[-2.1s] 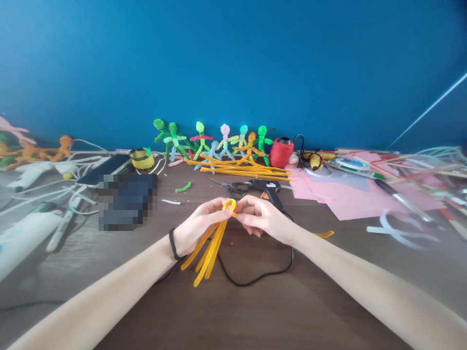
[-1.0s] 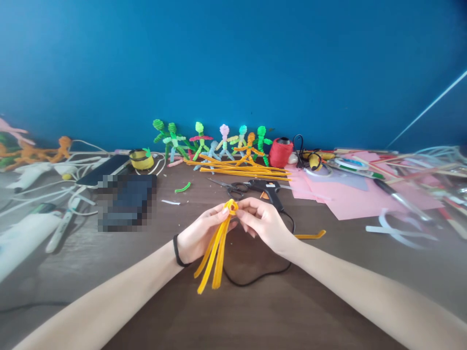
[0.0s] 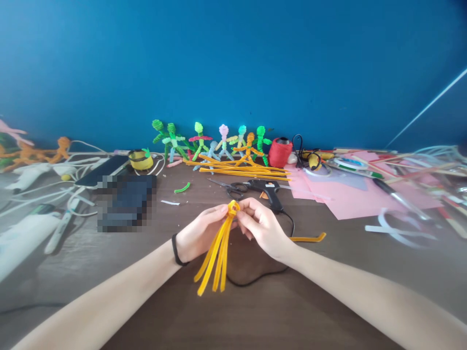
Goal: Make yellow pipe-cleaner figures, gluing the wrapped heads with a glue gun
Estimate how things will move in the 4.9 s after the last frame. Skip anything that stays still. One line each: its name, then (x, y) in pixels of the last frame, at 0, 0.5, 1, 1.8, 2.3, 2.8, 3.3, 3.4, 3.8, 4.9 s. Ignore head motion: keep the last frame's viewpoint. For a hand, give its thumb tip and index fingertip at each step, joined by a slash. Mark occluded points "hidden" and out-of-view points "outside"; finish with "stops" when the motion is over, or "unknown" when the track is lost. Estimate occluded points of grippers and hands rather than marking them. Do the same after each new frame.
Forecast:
black glue gun: (266, 189) (266, 189) (266, 189) (266, 189) (266, 189) (266, 189) (266, 189) (266, 189) (264, 188) (253, 196)
left hand: (231, 208)/(240, 214) (230, 208)/(231, 212) (233, 215)/(226, 216) (232, 215)/(228, 214) (232, 216)/(228, 214) (231, 215)/(229, 214) (230, 216)/(227, 215) (229, 216)/(226, 214) (224, 212)/(222, 210) (222, 210)/(218, 207)
right hand: (237, 212)/(237, 215) (237, 211)/(236, 215) (236, 215)/(235, 218) (237, 211)/(240, 213) (237, 213)/(236, 216) (236, 213)/(241, 215) (253, 204)/(259, 214) (263, 190)/(272, 195) (263, 193)/(276, 201) (259, 213)/(256, 214)

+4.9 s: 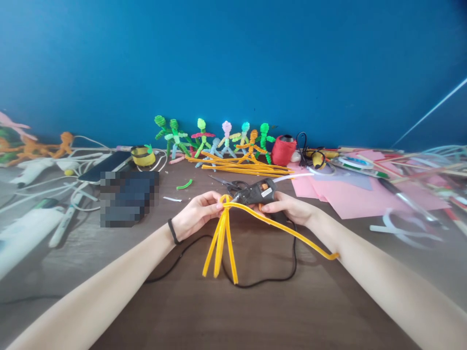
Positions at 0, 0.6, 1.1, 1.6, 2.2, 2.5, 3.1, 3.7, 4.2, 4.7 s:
yellow pipe-cleaner figure: (225, 215) (227, 215) (227, 215) (227, 215) (228, 215) (228, 213) (234, 212) (237, 216) stops
black glue gun: (260, 193) (260, 193) (260, 193) (260, 193) (261, 194) (261, 190) (268, 183) stops
left hand: (225, 207)/(221, 203) (228, 207)/(223, 204) (228, 207)/(223, 205) (227, 207)/(223, 204) (227, 208)/(223, 205) (226, 206)/(221, 203) (231, 206)/(228, 205) (236, 211)/(232, 208) stops

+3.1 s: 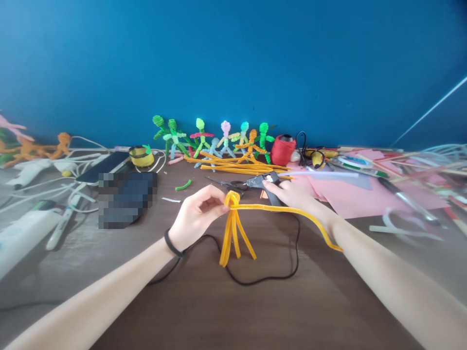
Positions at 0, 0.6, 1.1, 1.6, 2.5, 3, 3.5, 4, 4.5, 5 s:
yellow pipe-cleaner figure: (233, 214) (236, 218) (236, 218) (237, 219) (237, 224) (237, 224) (239, 221) (239, 220) (237, 221) (236, 222)
left hand: (230, 208)/(226, 206) (235, 212)/(231, 209) (235, 212)/(229, 207) (235, 212)/(232, 208) (235, 215)/(237, 207) (236, 213)/(237, 208) (237, 212)/(232, 206) stops
right hand: (264, 183)/(266, 197) (253, 209)/(262, 216) (247, 227)/(257, 231) (248, 220)/(252, 222) (246, 214)/(244, 210) (243, 209)/(242, 209) (243, 208)/(239, 209) (243, 208)/(239, 209) (242, 210)/(240, 211) (244, 212)/(236, 203)

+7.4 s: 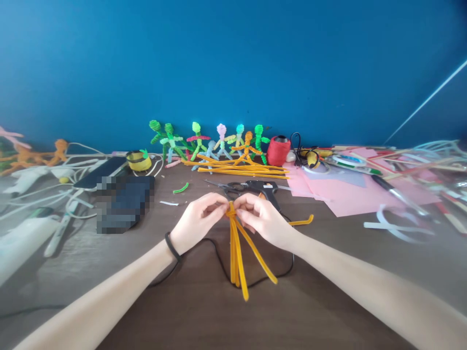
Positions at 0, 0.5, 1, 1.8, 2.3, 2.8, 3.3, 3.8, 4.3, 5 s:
yellow pipe-cleaner figure: (233, 223) (234, 225) (237, 222) (238, 224) (231, 224) (231, 224) (231, 224) (231, 230) (234, 230) (236, 240)
left hand: (227, 208)/(230, 210) (229, 215)/(230, 220) (231, 213)/(232, 217) (235, 217)/(234, 219) (230, 213)/(227, 216) (228, 212)/(226, 213) (229, 214)/(223, 205) (230, 217)/(231, 219) (234, 221)/(231, 223) (239, 233)/(239, 233)
right hand: (237, 212)/(235, 212) (236, 215)/(235, 215) (238, 212)/(234, 214) (237, 212)/(235, 213) (237, 209)/(239, 211) (237, 211)/(235, 213) (237, 214)/(236, 214) (235, 216)/(235, 220) (235, 217)/(236, 218) (243, 212)/(222, 214)

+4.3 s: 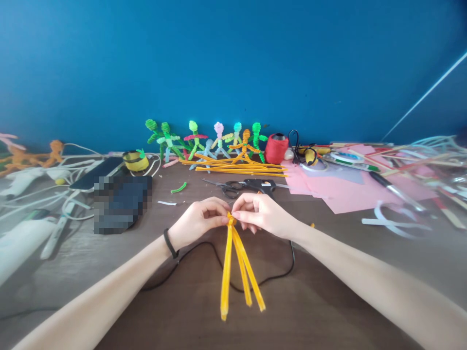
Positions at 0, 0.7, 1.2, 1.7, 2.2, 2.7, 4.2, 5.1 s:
yellow pipe-cleaner figure: (231, 229) (234, 239) (217, 207) (213, 203) (222, 214) (226, 216) stops
black glue gun: (262, 186) (262, 186) (261, 188) (255, 177) (256, 190) (253, 193) stops
left hand: (232, 220)/(229, 222) (237, 232)/(237, 232) (221, 206)/(216, 205) (212, 197)/(211, 197) (221, 206)/(219, 208) (223, 209)/(221, 212) stops
right hand: (233, 216)/(234, 217) (241, 210)/(220, 213) (260, 184)/(274, 192) (258, 185)/(254, 187) (260, 210)/(252, 210) (252, 210)/(260, 219) (251, 214)/(263, 221) (251, 215)/(260, 221)

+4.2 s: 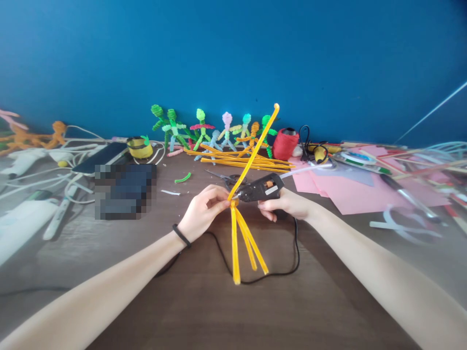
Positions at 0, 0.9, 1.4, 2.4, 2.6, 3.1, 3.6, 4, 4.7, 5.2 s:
yellow pipe-cleaner figure: (234, 210) (234, 210) (234, 209) (234, 210) (235, 212) (237, 218) (237, 220) (236, 217) (235, 216) (232, 215)
left hand: (231, 202)/(229, 204) (231, 201)/(229, 203) (231, 201)/(230, 203) (232, 203)/(230, 205) (232, 204)/(230, 207) (236, 209)/(233, 211) (236, 210)/(233, 212) (235, 210)/(233, 210) (234, 208)/(236, 208) (228, 193)/(231, 193)
right hand: (259, 208)/(271, 216) (259, 208)/(268, 216) (257, 195)/(257, 203) (268, 181)/(276, 196) (269, 174)/(267, 176) (243, 201)/(242, 205) (240, 204)/(243, 209) stops

